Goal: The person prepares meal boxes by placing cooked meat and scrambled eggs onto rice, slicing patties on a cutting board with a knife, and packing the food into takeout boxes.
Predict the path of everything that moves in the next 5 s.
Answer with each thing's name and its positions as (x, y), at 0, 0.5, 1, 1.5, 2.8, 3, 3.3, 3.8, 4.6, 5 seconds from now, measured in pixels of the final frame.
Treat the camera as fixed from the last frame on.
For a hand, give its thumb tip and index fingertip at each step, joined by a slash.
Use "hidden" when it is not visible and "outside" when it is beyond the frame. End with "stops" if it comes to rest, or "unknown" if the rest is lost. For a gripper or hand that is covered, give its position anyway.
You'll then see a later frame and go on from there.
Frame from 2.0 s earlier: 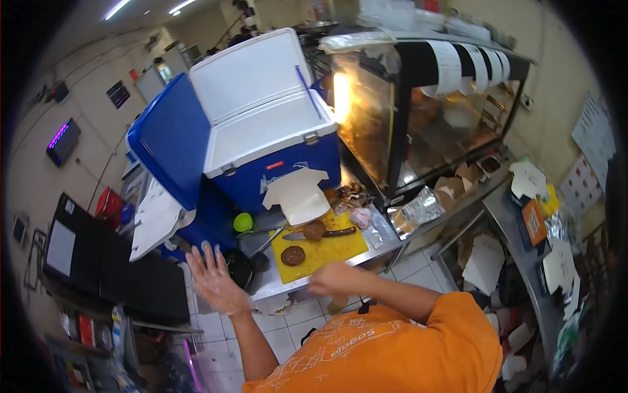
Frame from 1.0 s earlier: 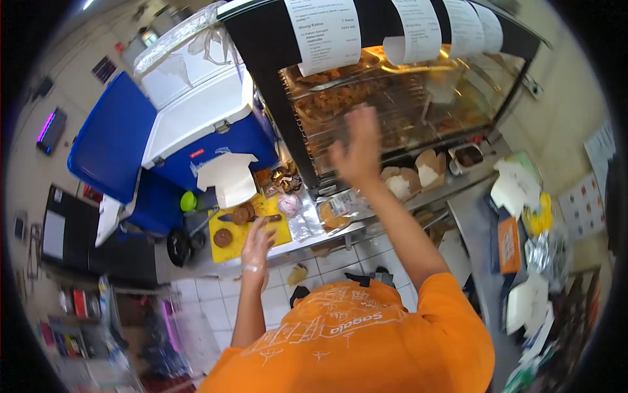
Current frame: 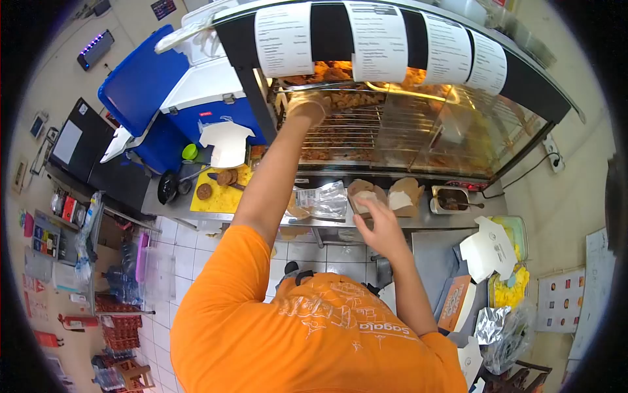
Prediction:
handful of fried chicken pieces: hidden hidden (319, 95) (313, 102) (370, 197) (370, 195) (371, 194) (373, 198) (374, 205) (374, 205)
left hand: (323, 101)/(322, 89) (317, 103)/(313, 95) (320, 106)/(322, 96) (318, 113)/(322, 99) (372, 198)/(379, 191) (373, 194)/(378, 187) (378, 193)/(379, 187) (379, 193)/(379, 190) (365, 148)/(368, 139) (343, 107)/(349, 95)
right hand: (359, 216)/(362, 198) (370, 270)/(371, 263) (370, 267)/(370, 258) (369, 269)/(370, 261) (374, 276)/(376, 270) (373, 275)/(376, 269) (373, 275)/(375, 270) (376, 278)/(379, 273) (374, 280)/(377, 273) (364, 273)/(367, 264)

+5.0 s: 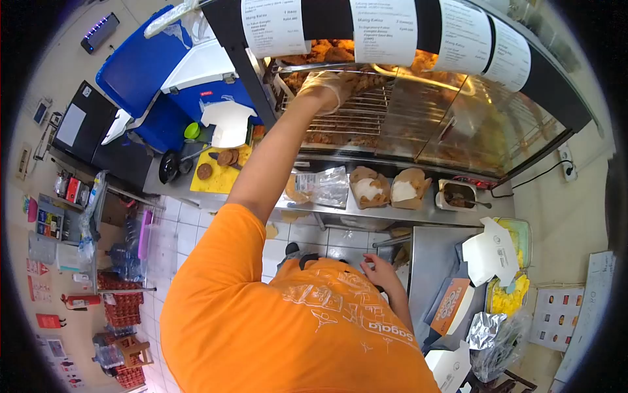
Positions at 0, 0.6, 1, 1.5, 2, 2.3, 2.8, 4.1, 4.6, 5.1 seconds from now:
handful of fried chicken pieces: hidden hidden (330, 86) (328, 82) (319, 84) (408, 151) (421, 185) stops
left hand: (347, 90)/(355, 77) (335, 93)/(344, 86) (324, 94)/(338, 83) (326, 94)/(333, 82) (325, 96)/(329, 83) (403, 166)/(414, 157) (416, 190)/(426, 184) (414, 189)/(415, 181) (416, 185)/(416, 177) (402, 170)/(403, 159)
right hand: (360, 265)/(365, 256) (362, 267)/(368, 259) (360, 267)/(365, 259) (361, 267)/(366, 259) (362, 268)/(366, 261) (362, 276)/(366, 268) (371, 295)/(375, 290) (374, 287)/(379, 281) stops

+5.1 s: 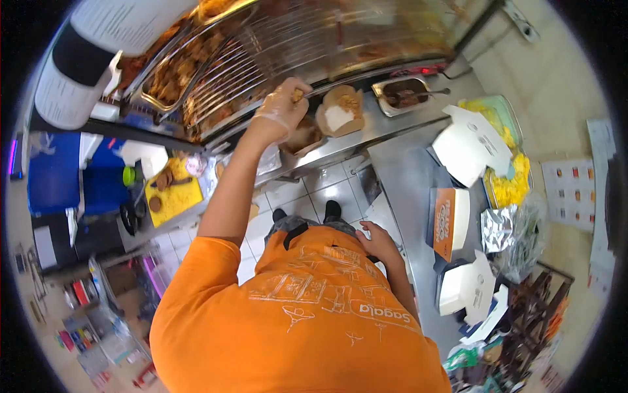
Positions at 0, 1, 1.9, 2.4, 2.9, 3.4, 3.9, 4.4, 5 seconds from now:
brown paper rice box: (302, 136) (302, 136) (302, 136) (298, 130) (316, 132) (407, 171) (417, 177) stops
brown paper rice box: (341, 111) (341, 111) (342, 111) (353, 132) (406, 169) (438, 209) stops
sliding glass door of the food warmer: (306, 39) (306, 39) (306, 39) (306, 39) (306, 39) (306, 39) (295, 41) (258, 79) (317, 38)
handful of fried chicken pieces: (309, 135) (309, 135) (309, 135) (312, 128) (328, 138) (408, 186) (420, 191) stops
handful of fried chicken pieces: (348, 102) (348, 102) (349, 105) (359, 120) (411, 171) (444, 215) stops
left hand: (307, 103)/(304, 90) (295, 134)/(297, 122) (251, 138)/(237, 123) (300, 140)/(301, 141) (309, 147)/(311, 143) (396, 166)/(394, 168) (249, 92)/(244, 82) (171, 90)/(170, 98) (336, 134)/(341, 123)
right hand: (358, 232)/(363, 223) (345, 225)/(351, 215) (361, 102)/(374, 100) (378, 132)/(380, 131) (412, 193)/(404, 187) (438, 235)/(440, 236) (447, 255)/(440, 237) (455, 252)/(451, 228) (519, 264)/(514, 254)

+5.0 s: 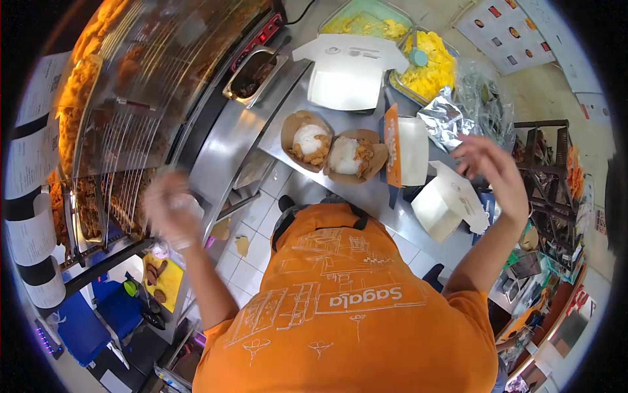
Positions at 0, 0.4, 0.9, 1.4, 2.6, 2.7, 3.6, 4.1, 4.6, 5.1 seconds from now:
light blue serving scoop: (418, 57) (418, 57) (418, 57) (441, 37) hidden hidden (439, 83) (352, 149) (455, 45) (421, 36)
left hand: (178, 188)/(171, 179) (366, 185)/(371, 169) (325, 184)/(333, 162) (295, 192)/(296, 174) (267, 222)/(258, 211) (270, 220)/(262, 207) (317, 186)/(311, 196) (334, 176)/(338, 188) (289, 175)/(285, 181) (270, 202)/(266, 207)
right hand: (467, 161)/(456, 151) (438, 43)/(441, 40) (411, 38)/(417, 37) (450, 40)/(450, 39) (419, 54)/(421, 57) (420, 55)/(422, 62) (470, 91)/(462, 98) (367, 159)/(369, 155) (460, 50)/(460, 51) (429, 41)/(433, 39)

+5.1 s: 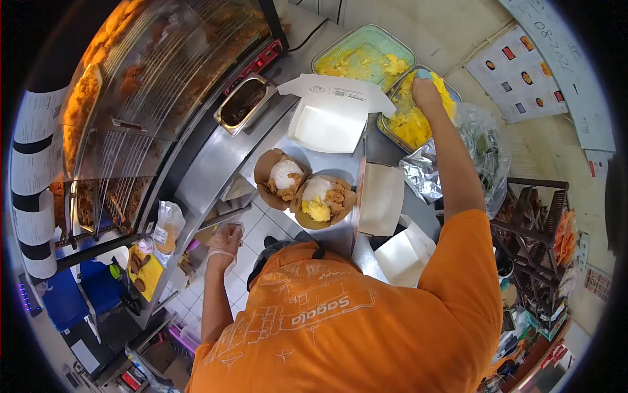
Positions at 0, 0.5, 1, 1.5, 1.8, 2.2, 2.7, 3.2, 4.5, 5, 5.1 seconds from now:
light blue serving scoop: (422, 76) (416, 87) (405, 119) (400, 110) (398, 117) (397, 122) (404, 124) (436, 98) (369, 127) (388, 119) (391, 118)
left hand: (240, 229)/(237, 231) (235, 236)/(230, 228) (239, 230)/(235, 221) (225, 225)/(224, 217) (244, 195)/(248, 177) (381, 136)/(379, 134) (392, 124)/(400, 119) (284, 108)/(298, 82) (281, 191)/(287, 182) (254, 191)/(260, 184) (252, 189)/(248, 177)
right hand: (431, 81)/(436, 79) (421, 98)/(423, 99) (414, 124)/(415, 136) (407, 126)/(410, 127) (401, 125)/(405, 129) (406, 127)/(408, 135) (420, 128)/(414, 137) (452, 126)/(440, 127) (370, 152)/(375, 155) (470, 126)/(471, 124) (474, 127)/(476, 126)

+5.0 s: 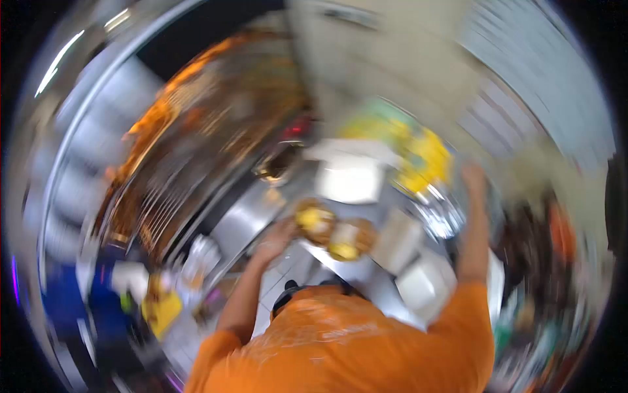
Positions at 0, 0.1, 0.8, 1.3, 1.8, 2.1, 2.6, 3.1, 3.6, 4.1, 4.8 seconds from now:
brown paper rice box: (314, 220) (314, 220) (314, 220) (314, 220) (314, 220) (314, 220) (314, 220) (314, 220) (315, 217) (298, 216) (373, 346)
brown paper rice box: (350, 239) (350, 239) (350, 239) (350, 239) (350, 239) (350, 239) (350, 239) (350, 239) (354, 229) (335, 224) (403, 341)
light blue serving scoop: (400, 166) (402, 165) (415, 159) stops
small green sauce packet: hidden hidden hidden hidden hidden (452, 161) (310, 216) (291, 223) (305, 219) (288, 217) (370, 354)
small green sauce packet: hidden hidden hidden hidden hidden hidden hidden (321, 249) (345, 229) (329, 227) (391, 344)
left hand: (296, 224)/(298, 222) (291, 226)/(285, 219) (262, 250)/(257, 245) (264, 242)/(260, 235) (266, 250)/(262, 245) (263, 243)/(264, 238) (253, 258)/(254, 249) (234, 259)/(236, 248) (309, 218)/(312, 204) (283, 219)/(290, 208) (356, 346)/(374, 330)
right hand: (460, 162)/(462, 161) (464, 164)/(467, 163) (471, 166)/(478, 172) (474, 178)/(478, 183) (473, 164)/(475, 166) (461, 165)/(466, 157) (315, 216)/(319, 203) (321, 234)/(340, 219) (357, 232)/(370, 237) (347, 235)/(340, 237) (416, 352)/(407, 340)

